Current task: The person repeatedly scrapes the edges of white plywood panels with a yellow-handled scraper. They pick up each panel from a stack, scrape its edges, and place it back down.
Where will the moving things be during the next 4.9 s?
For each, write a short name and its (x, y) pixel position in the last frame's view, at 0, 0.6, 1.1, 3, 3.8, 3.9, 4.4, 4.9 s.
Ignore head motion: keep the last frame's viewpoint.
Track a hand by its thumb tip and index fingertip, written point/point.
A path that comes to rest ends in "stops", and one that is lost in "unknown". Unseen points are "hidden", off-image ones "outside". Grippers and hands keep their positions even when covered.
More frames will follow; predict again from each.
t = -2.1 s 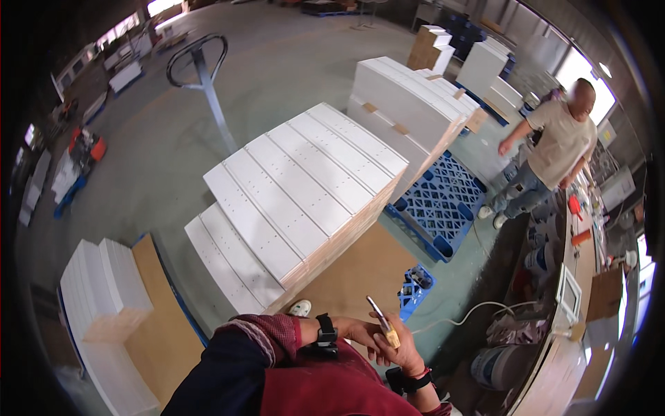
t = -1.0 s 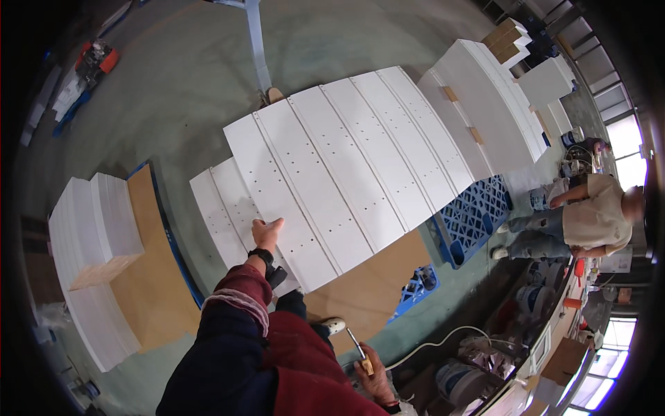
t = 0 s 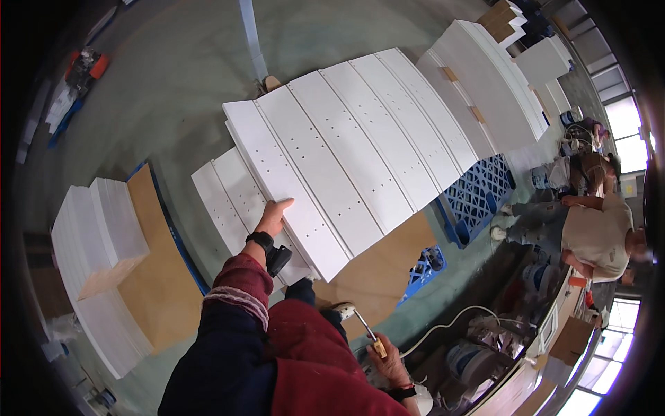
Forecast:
yellow-handled scraper: (373, 337) (408, 251) (375, 338) (382, 349) (382, 346) (382, 348) (382, 350) (387, 352)
white drilled plywood panel: (279, 187) (286, 202) (246, 261) (253, 234) (258, 237) stops
left hand: (291, 198)/(294, 198) (262, 272)/(263, 260) (248, 314)/(251, 298) (255, 260)/(253, 261) (324, 262)/(311, 266) (323, 263)/(311, 268) (323, 264)/(307, 267) (323, 251)/(322, 249)
right hand: (368, 349)/(374, 335) (402, 279)/(413, 263) (376, 357)/(371, 343) (379, 353)/(379, 348) (375, 355)/(378, 347) (376, 356)/(378, 348) (376, 359)/(379, 351) (381, 361)/(386, 351)

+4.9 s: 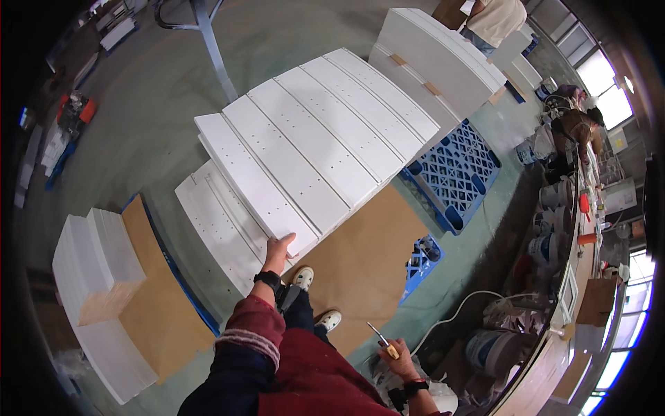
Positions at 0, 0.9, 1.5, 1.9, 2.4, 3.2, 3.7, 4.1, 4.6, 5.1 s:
yellow-handled scraper: (384, 342) (468, 333) (381, 388) (436, 366) (404, 373) (386, 339) (377, 361) (376, 350) (377, 350) (379, 344)
white drilled plywood panel: (251, 187) (366, 295) (401, 300) (379, 322) (270, 333) (215, 247) (226, 247) (226, 247) (230, 236) (239, 228)
left hand: (294, 234)/(295, 235) (293, 378)/(308, 346) (376, 334)/(384, 341) (337, 368)/(335, 350) (194, 371)/(211, 350) (234, 315)/(229, 303) (255, 305)/(257, 305) (260, 306)/(261, 306) (271, 293)/(270, 289) (274, 287)/(269, 285)
right hand: (379, 353)/(384, 341) (430, 363)/(434, 356) (382, 395)/(389, 391) (426, 372)/(428, 370) (399, 382)/(401, 381) (383, 348)/(385, 346) (373, 369)/(375, 364) (372, 358)/(373, 353) (377, 360)/(377, 356) (377, 356)/(377, 352)

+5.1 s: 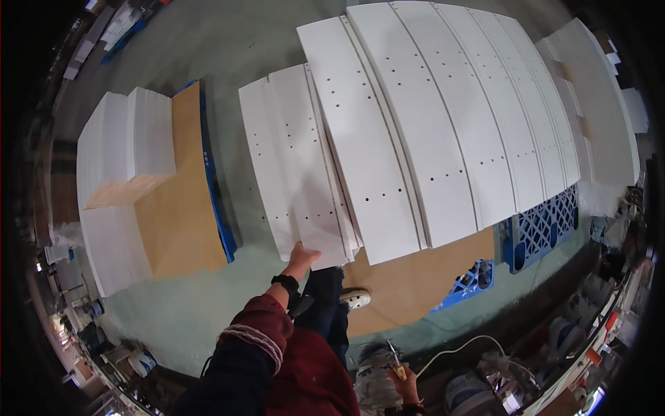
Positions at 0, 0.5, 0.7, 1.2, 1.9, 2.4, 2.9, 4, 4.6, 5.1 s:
yellow-handled scraper: (397, 362) (398, 360) (400, 360) (390, 366) (388, 372) (411, 400) (414, 411) (390, 400) (397, 372) (399, 372)
white drilled plywood panel: (359, 133) (359, 133) (359, 133) (355, 143) (368, 148) (317, 215) (419, 360) (447, 369) (344, 228) (246, 203)
left hand: (320, 252)/(314, 246) (349, 240)/(346, 247) (371, 220)/(352, 221) (365, 225)/(352, 226) (365, 218)/(363, 205) (249, 321)/(258, 283) outside/(308, 405) outside/(390, 404) outside/(203, 389) (237, 276)/(235, 254)
right hand: (388, 373)/(391, 368) (388, 369)/(391, 364) (391, 369)/(394, 365) (380, 375)/(385, 371) (379, 381)/(385, 376) (399, 408)/(409, 400) (437, 406)/(444, 400) (381, 405)/(389, 404) (386, 381)/(392, 376) (389, 383)/(392, 382)

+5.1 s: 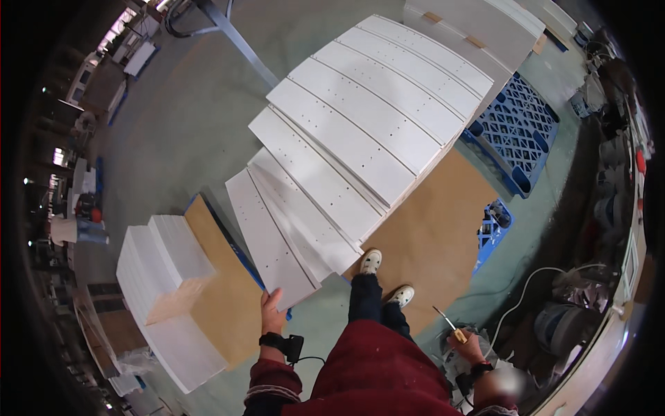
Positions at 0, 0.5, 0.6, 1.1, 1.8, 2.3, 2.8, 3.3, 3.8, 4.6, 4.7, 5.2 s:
yellow-handled scraper: (452, 327) (451, 329) (449, 330) (434, 337) (441, 331) (505, 278) (488, 349) (466, 345) (480, 346) (464, 313) (463, 313) (461, 323)
white drilled plywood panel: (266, 239) (292, 216) (300, 216) (293, 207) (293, 207) (293, 207) (293, 207) (293, 207) (293, 207) (293, 207) (293, 207) hidden
white drilled plywood panel: (311, 176) (311, 176) (311, 176) (311, 176) (292, 178) (341, 222) (433, 284) (459, 253) (431, 286) (253, 208) (266, 215) (294, 219)
left hand: (282, 295)/(277, 283) (318, 270)/(317, 261) (326, 268)/(326, 261) (347, 242)/(348, 246) (318, 233)/(312, 219) (289, 358)/(299, 323) (385, 339)/(396, 331) (447, 311)/(453, 319) (402, 362)/(407, 335) (272, 302)/(270, 280) (278, 289)/(278, 272) (327, 274)/(327, 267)
right hand: (449, 340)/(452, 338) (446, 340)/(449, 338) (444, 342)/(448, 338) (431, 347)/(436, 343) (437, 344)/(443, 334) (479, 312)/(481, 303) (481, 363)/(486, 360) (462, 360)/(466, 357) (470, 358)/(473, 358) (458, 325)/(460, 322) (458, 327)/(460, 324) (453, 337)/(457, 335)

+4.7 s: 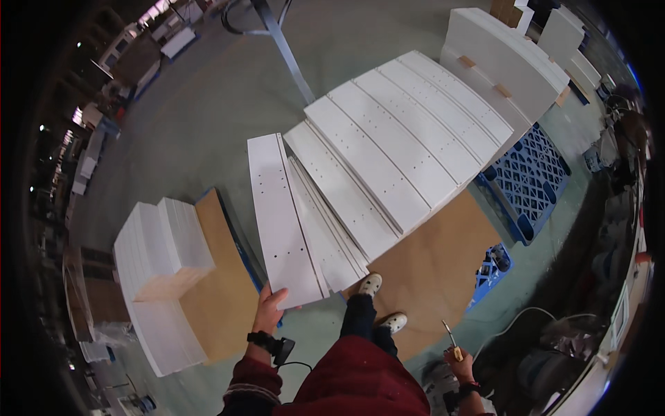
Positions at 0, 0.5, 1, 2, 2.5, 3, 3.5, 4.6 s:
yellow-handled scraper: (453, 342) (450, 351) (432, 352) (432, 356) (416, 380) (488, 398) (441, 382) (431, 391)
white drilled plywood panel: (281, 220) (304, 230) (304, 230) (304, 230) (304, 230) hidden hidden hidden
white drilled plywood panel: (337, 190) (337, 190) (337, 190) (332, 185) (363, 216) (485, 343) (452, 334) (438, 272)
left hand: (285, 290)/(286, 274) (328, 287)/(329, 280) (369, 246)/(358, 250) (358, 230)/(353, 225) (278, 363)/(288, 318) (459, 374)/(462, 346) (448, 363)/(441, 343) (335, 364)/(351, 324)
right hand: (446, 355)/(448, 352) (441, 363)/(444, 362) (426, 361)/(432, 357) (428, 366)/(435, 360) (439, 381)/(446, 369) (476, 411)/(480, 409) (452, 393)/(454, 393) (423, 395)/(424, 396)

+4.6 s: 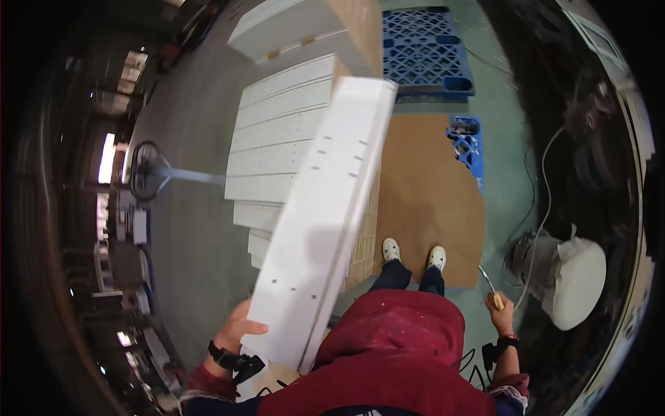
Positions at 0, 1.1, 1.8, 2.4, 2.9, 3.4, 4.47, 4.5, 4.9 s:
yellow-handled scraper: (492, 290) (466, 268) (456, 282) (451, 281) (383, 303) (510, 195) (471, 273) (470, 272) (496, 267)
white drilled plywood panel: (322, 216) (282, 259) stops
white drilled plywood panel: (256, 215) (256, 215) (256, 215) (259, 215) (229, 267) (360, 240) (482, 184) (472, 176) (281, 192)
left hand: (264, 326)/(277, 297) (334, 290)/(335, 286) (331, 233)/(333, 238) (310, 227)/(307, 228) (264, 352)/(264, 338) (300, 323)/(307, 306) (377, 239)/(396, 240) (372, 237)/(392, 239) (297, 301)/(305, 276)
right hand: (487, 300)/(490, 300) (467, 281)/(472, 278) (455, 292)/(462, 286) (452, 292)/(458, 284) (394, 300)/(393, 287) (506, 199)/(507, 195) (479, 280)/(483, 272) (473, 283)/(477, 275) (487, 282)/(491, 273)

